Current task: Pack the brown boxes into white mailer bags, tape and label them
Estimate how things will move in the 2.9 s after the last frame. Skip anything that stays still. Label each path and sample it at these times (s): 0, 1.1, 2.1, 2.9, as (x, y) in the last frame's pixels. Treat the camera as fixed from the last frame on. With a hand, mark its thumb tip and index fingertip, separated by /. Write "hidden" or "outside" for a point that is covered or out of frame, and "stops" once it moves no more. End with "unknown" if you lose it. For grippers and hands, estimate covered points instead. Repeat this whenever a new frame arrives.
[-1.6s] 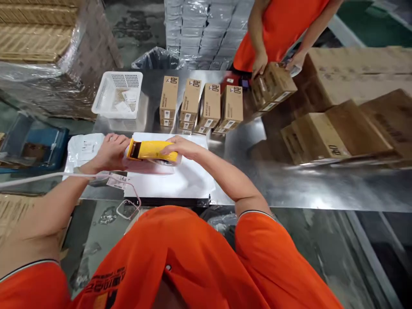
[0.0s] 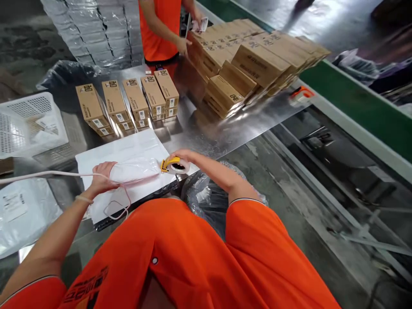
yellow tape dispenser: hidden (270, 170) (231, 164) (221, 169)
filled white mailer parcel: (134, 172) (207, 140) (219, 141) hidden
left hand: (122, 185)/(117, 167) (198, 148)/(193, 131) (225, 146)/(221, 151) unknown

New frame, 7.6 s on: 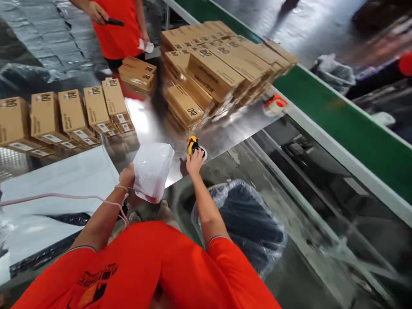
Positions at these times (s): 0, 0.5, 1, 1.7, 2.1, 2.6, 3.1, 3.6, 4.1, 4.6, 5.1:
printed shipping label: hidden outside outside (10, 209) (69, 204) (97, 198) (101, 202) (128, 196) (145, 205) (153, 215) (144, 210)

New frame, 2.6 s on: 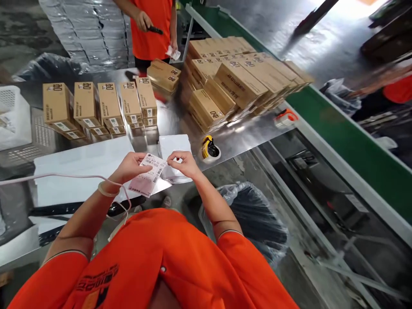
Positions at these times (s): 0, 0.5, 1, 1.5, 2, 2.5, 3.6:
printed shipping label: (147, 174) (153, 177) (174, 175) (184, 186) (191, 195) (185, 189) (179, 168)
left hand: (156, 169)/(155, 165) (161, 172)/(161, 167) (167, 170)/(174, 164) (172, 169)/(181, 176) (187, 182)/(185, 182) (187, 180)/(182, 182) (171, 161)/(164, 160)
right hand: (164, 161)/(165, 165) (171, 165)/(170, 167) (170, 174)/(172, 174) (176, 174)/(180, 176) (185, 182)/(187, 185) (186, 180)/(188, 184) (196, 173)/(197, 174)

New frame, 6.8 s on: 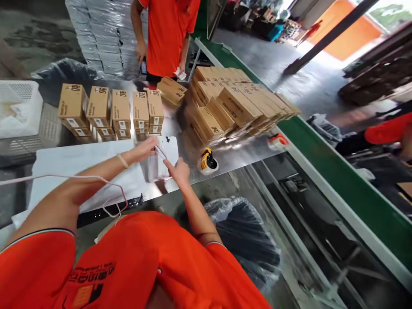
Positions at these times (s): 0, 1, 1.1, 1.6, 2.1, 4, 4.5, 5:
yellow tape dispenser: (208, 161) (206, 161) (206, 161) (177, 151) (188, 177) (196, 178) (193, 199) (190, 219)
filled white mailer parcel: (162, 158) (162, 156) (164, 159) (161, 172) (159, 174) (177, 152) (174, 157) (165, 156)
printed shipping label: (158, 162) (160, 165) hidden hidden hidden hidden hidden (165, 166)
left hand: (157, 137)/(160, 140) (157, 167)/(156, 153) (160, 169)/(158, 157) (168, 183)/(167, 177) (171, 193)/(176, 193) (178, 161)/(176, 148) (177, 164)/(177, 150) (175, 152)/(170, 141)

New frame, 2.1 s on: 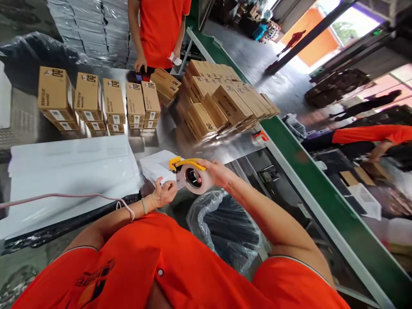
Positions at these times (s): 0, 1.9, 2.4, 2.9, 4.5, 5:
yellow tape dispenser: (191, 173) (197, 173) (193, 193) (190, 211) (194, 162) (194, 162)
filled white mailer parcel: (158, 170) (176, 148) (173, 153) (163, 152) (56, 155) outside
printed shipping label: hidden hidden hidden (165, 162) (29, 164) outside
left hand: (171, 188)/(175, 188) (178, 157)/(176, 143) (178, 160)/(176, 146) (175, 149)/(169, 136) outside unknown
right hand: (190, 160)/(193, 169) (198, 165)/(201, 170) unknown

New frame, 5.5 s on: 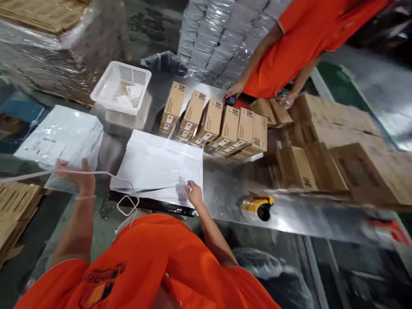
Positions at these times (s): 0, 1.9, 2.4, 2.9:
filled white mailer parcel: (61, 139) hidden hidden (79, 143)
small brown box: (259, 133) hidden hidden (240, 184)
small brown box: (250, 152) hidden hidden (230, 194)
left hand: (100, 159)/(93, 155) (158, 183)/(153, 169) (156, 177)/(152, 169) (148, 185)/(148, 182)

